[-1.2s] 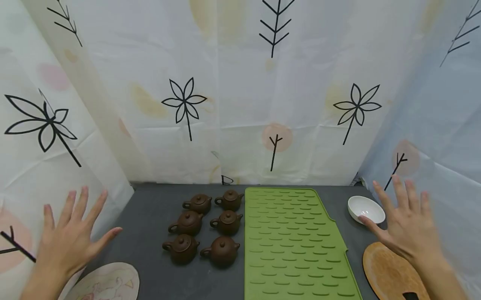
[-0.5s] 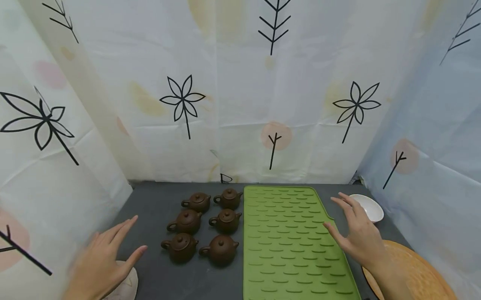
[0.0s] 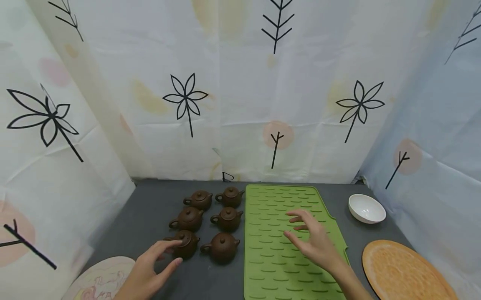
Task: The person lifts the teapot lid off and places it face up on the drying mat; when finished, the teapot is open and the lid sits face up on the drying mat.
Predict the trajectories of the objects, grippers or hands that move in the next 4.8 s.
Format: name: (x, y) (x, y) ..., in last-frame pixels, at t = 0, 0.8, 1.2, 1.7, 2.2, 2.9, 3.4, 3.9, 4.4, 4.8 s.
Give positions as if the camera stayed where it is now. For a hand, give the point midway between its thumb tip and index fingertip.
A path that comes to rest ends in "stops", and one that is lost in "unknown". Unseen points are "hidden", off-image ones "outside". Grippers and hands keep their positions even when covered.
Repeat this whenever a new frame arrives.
small brown clay teapot lid: (222, 242) (222, 242) (220, 242) (220, 242) (222, 239) (246, 231) (267, 229) (298, 222) (319, 225) (319, 227)
left hand: (181, 251) (204, 249) stops
right hand: (283, 225) (232, 240) (220, 240) (219, 241) (222, 238) (246, 228) (265, 227) (294, 223) (317, 223) (317, 226)

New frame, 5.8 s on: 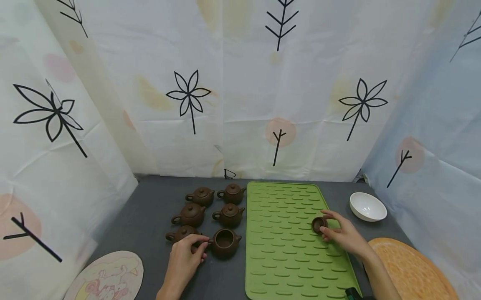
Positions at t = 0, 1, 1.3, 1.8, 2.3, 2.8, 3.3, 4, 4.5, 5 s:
small brown clay teapot lid: (230, 210) (230, 210) (230, 210) (230, 210) (229, 210) (229, 209) (246, 204) (281, 200) (309, 195) (319, 203)
left hand: (208, 244) (214, 225) (217, 218) (219, 213) stops
right hand: (321, 221) (293, 210) (272, 208) (241, 207) (228, 209) (228, 209) (246, 204) (281, 197) (307, 195) (318, 202)

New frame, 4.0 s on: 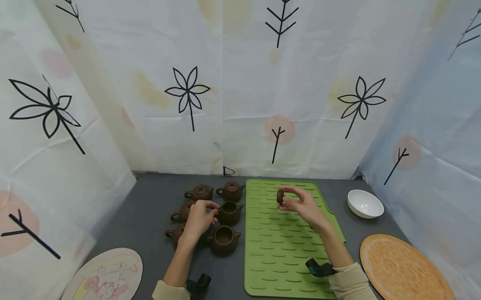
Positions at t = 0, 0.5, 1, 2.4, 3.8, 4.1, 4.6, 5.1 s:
small brown clay teapot lid: (280, 197) (308, 193) (318, 200) (318, 207) hidden (319, 207) stops
left hand: (218, 211) (218, 211) (217, 210) (217, 210) (220, 204) (221, 198) (221, 192) (220, 189)
right hand: (280, 194) (306, 193) (317, 199) (320, 204) (290, 186) (274, 185) (249, 185) (232, 184)

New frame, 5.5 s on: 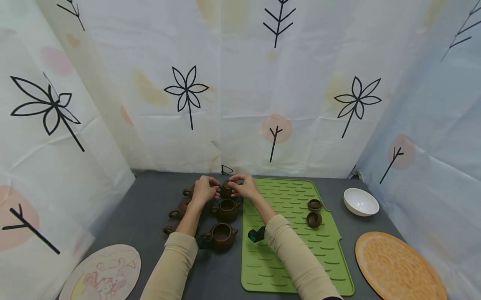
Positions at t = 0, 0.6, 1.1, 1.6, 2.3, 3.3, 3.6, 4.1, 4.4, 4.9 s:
small brown clay teapot lid: (228, 184) (235, 180) (259, 178) (283, 182) (301, 192) (295, 200) stops
left hand: (218, 187) (218, 187) (217, 187) (218, 187) (218, 187) (218, 187) (218, 187) (215, 185) (205, 182) (194, 182)
right hand: (227, 182) (234, 178) (261, 176) (284, 180) (299, 192) (293, 198) (292, 198) (292, 197) (293, 196) (295, 191)

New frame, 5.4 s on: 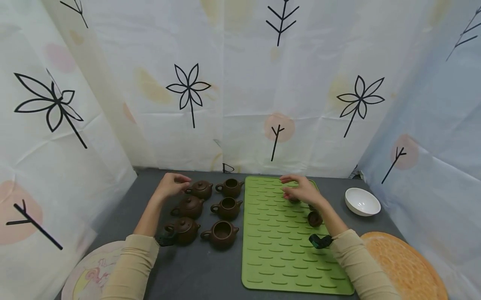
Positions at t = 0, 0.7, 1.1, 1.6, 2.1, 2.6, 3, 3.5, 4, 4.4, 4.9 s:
small brown clay teapot lid: (201, 185) (201, 185) (201, 185) (201, 185) (198, 186) (199, 185) (204, 179) (221, 174) (249, 172) (266, 176) (278, 186)
left hand: (187, 183) (186, 188) (186, 189) (186, 189) (186, 189) (186, 189) (187, 188) (186, 188) (180, 191) (178, 198) (175, 207)
right hand: (281, 184) (238, 178) (218, 181) (201, 183) (197, 184) (196, 184) (200, 178) (220, 174) (249, 172) (266, 173) (277, 182)

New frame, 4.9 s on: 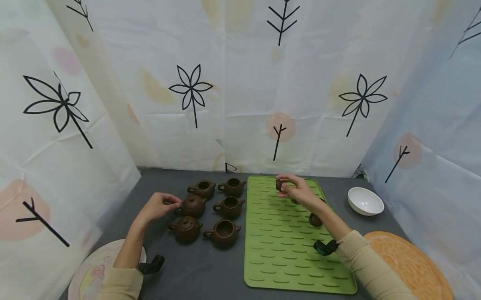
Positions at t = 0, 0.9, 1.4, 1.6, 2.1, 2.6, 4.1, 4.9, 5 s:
small brown clay teapot lid: (280, 185) (298, 209) (299, 212) stops
right hand: (279, 182) (295, 210) (297, 214) (298, 213) (296, 206) (275, 199) (187, 200) (192, 197) (194, 196)

